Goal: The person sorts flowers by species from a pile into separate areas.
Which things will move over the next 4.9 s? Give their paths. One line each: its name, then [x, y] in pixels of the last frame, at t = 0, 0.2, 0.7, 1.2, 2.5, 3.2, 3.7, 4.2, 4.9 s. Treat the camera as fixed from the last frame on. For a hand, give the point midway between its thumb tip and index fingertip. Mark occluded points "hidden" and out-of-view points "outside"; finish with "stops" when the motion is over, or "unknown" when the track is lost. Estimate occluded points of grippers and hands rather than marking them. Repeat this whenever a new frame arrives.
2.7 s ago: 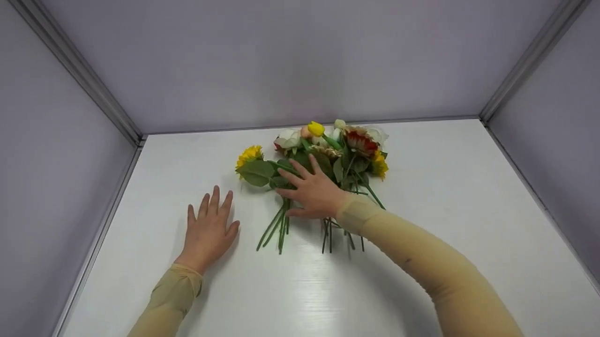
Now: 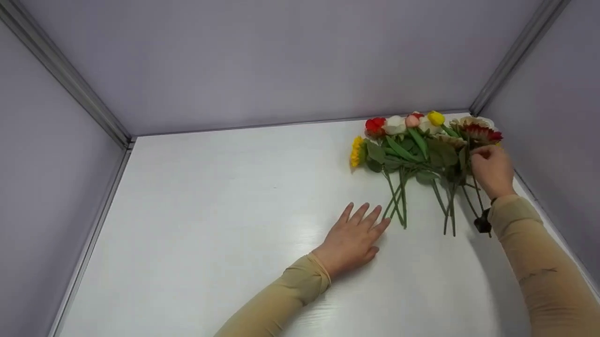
dark red flower: [468, 157] [468, 157] [465, 158] [471, 145] [316, 161] [177, 166] [156, 176] [165, 177] [165, 177]
right hand: [471, 154] [476, 163] [462, 164] [470, 145] [316, 157] [282, 191] [279, 201] [282, 204] [287, 203]

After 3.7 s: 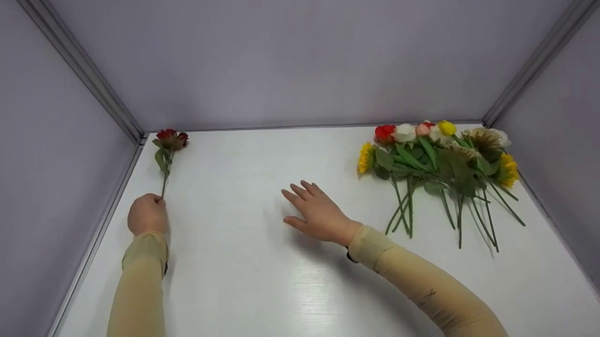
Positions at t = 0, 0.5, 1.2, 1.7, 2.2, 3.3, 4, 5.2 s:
yellow tulip: [469, 149] [469, 149] [469, 149] [469, 149] [469, 149] [485, 168] [393, 159] [307, 177]
left hand: [164, 199] [168, 200] [171, 198] [225, 178] [342, 232] [374, 254] [349, 199] [307, 189]
right hand: [285, 203] [288, 206] [293, 206] [350, 178] [497, 179] [507, 194] [392, 193] [313, 224]

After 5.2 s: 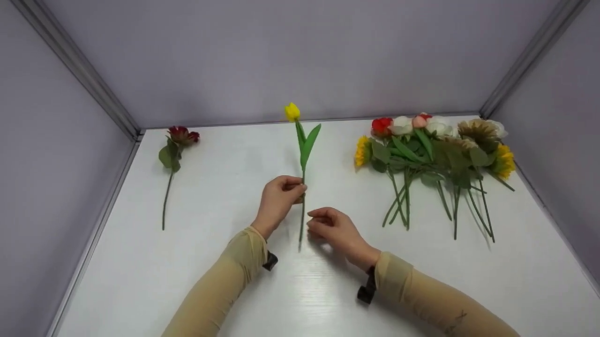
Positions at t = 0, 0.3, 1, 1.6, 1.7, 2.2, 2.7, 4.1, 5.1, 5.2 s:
yellow tulip: [304, 170] [259, 170] [249, 171] stops
beige flower with broad leaves: [478, 166] [478, 166] [478, 166] [478, 166] [478, 166] [478, 166] hidden [400, 141] [338, 161] [332, 159]
left hand: [304, 182] [262, 179] [248, 179] [248, 175] [249, 172] [323, 186] [396, 249] [373, 209] [333, 202] [323, 200]
right hand: [311, 217] [312, 206] [307, 205] [335, 198] [346, 194] [464, 163] unknown

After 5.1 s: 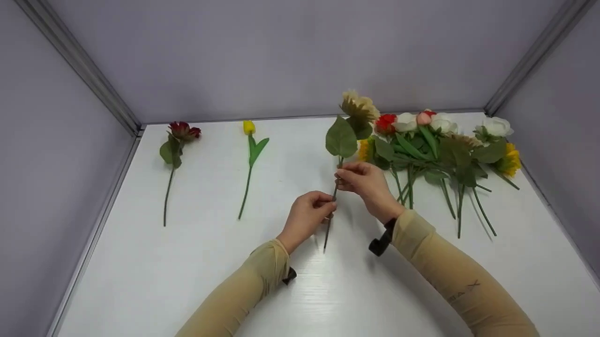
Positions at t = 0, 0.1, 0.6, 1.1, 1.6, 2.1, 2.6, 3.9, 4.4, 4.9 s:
beige flower with broad leaves: [341, 158] [335, 156] [194, 138] [155, 162] [162, 164] stops
left hand: [335, 200] [325, 198] [203, 174] [164, 190] [165, 192] [168, 174] [271, 171] [405, 257] unknown
right hand: [339, 168] [333, 169] [309, 191] [272, 222] unknown

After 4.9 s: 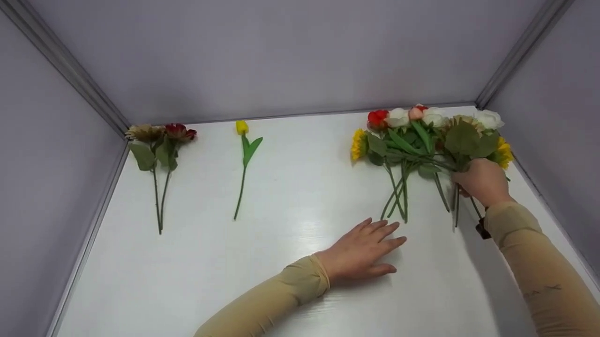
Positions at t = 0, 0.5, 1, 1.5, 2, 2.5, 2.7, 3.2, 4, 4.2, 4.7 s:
beige flower with broad leaves: [458, 159] [419, 146] [363, 155] [360, 158] [318, 153] [176, 152] [149, 163] [152, 171] stops
left hand: [400, 251] [383, 219] [360, 205] [353, 202] [311, 188] [181, 180] [156, 191] [157, 201] [188, 171] [232, 170] [330, 213]
right hand: [457, 181] [415, 156] [363, 164] [362, 159] [337, 162] [293, 182] [282, 190] [284, 191] [317, 179] [345, 167] [430, 152]

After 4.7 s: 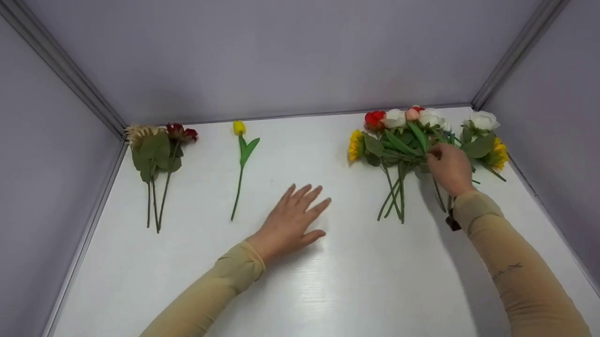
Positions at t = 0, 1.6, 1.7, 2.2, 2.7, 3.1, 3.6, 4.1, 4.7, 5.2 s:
white and blue tulip: [451, 141] [455, 148] [442, 145] [371, 155] [356, 159] [349, 163] [279, 154] [240, 163] [241, 165] [245, 153]
left hand: [327, 213] [390, 236] [385, 228] [364, 204] [353, 206] [345, 201] [269, 187] [233, 186] [235, 185] [263, 165]
right hand: [426, 153] [450, 153] [437, 148] [369, 157] [357, 163] [349, 168] [321, 179] [289, 185] [298, 186] [337, 164]

